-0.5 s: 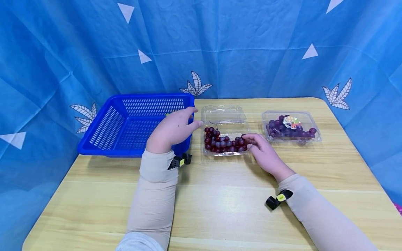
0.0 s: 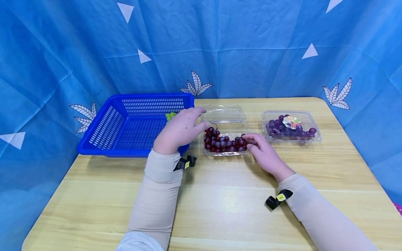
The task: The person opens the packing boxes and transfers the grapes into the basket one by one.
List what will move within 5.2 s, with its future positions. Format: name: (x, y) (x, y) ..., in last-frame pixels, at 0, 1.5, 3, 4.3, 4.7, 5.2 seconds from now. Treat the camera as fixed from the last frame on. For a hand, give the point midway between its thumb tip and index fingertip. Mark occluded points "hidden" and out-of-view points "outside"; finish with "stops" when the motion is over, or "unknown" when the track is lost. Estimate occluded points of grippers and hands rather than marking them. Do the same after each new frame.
large dark purple grape bunch: (222, 143) (222, 143) (230, 144) (231, 143) (230, 143) (230, 138)
left hand: (206, 116) (230, 134) (233, 142) (236, 143) (228, 147) (230, 139)

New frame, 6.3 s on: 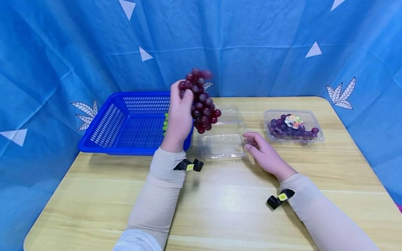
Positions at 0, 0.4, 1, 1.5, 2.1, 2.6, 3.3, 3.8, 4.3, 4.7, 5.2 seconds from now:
large dark purple grape bunch: (200, 102) (165, 99) (146, 102) (137, 112) (142, 123) (150, 129) (149, 128) (150, 130) (148, 122) stops
left hand: (188, 85) (146, 76) (141, 78) (138, 89) (144, 107) (152, 116) (154, 117) (156, 115) (154, 111) (180, 94) (220, 104)
right hand: (243, 141) (242, 140) (243, 140) (242, 141) (242, 141) (242, 141) (242, 140) (243, 137) (246, 137) (249, 133) (283, 112)

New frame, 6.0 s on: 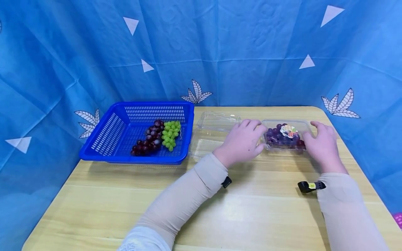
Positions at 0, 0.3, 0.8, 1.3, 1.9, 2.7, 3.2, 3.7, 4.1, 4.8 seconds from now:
clear clamshell box with sticker: (286, 136) (276, 137) (261, 139) (257, 140) (257, 139) (258, 139) (258, 140) (258, 139) (259, 138) (260, 132)
red grape bunch: (283, 138) (274, 139) (263, 142) (261, 143) (261, 143) (267, 144) stops
left hand: (265, 137) (268, 141) (264, 145) (262, 145) (265, 143) (264, 140) (264, 141) (263, 141) (261, 133) (261, 108)
right hand: (307, 125) (295, 126) (277, 129) (274, 130) (273, 131) (272, 135) stops

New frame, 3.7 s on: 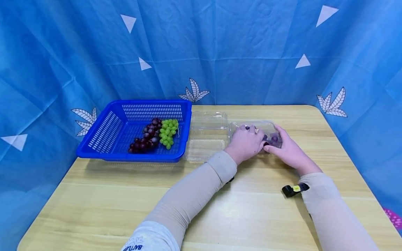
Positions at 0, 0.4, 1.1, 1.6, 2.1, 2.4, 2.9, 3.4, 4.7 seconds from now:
red grape bunch: (264, 140) (264, 140) (264, 140) (264, 140) (263, 141) (263, 141) (264, 141) (265, 142) (221, 84)
left hand: (260, 139) (258, 131) (258, 106) (262, 135) (256, 139) (256, 139) (256, 139) (257, 140) (211, 83)

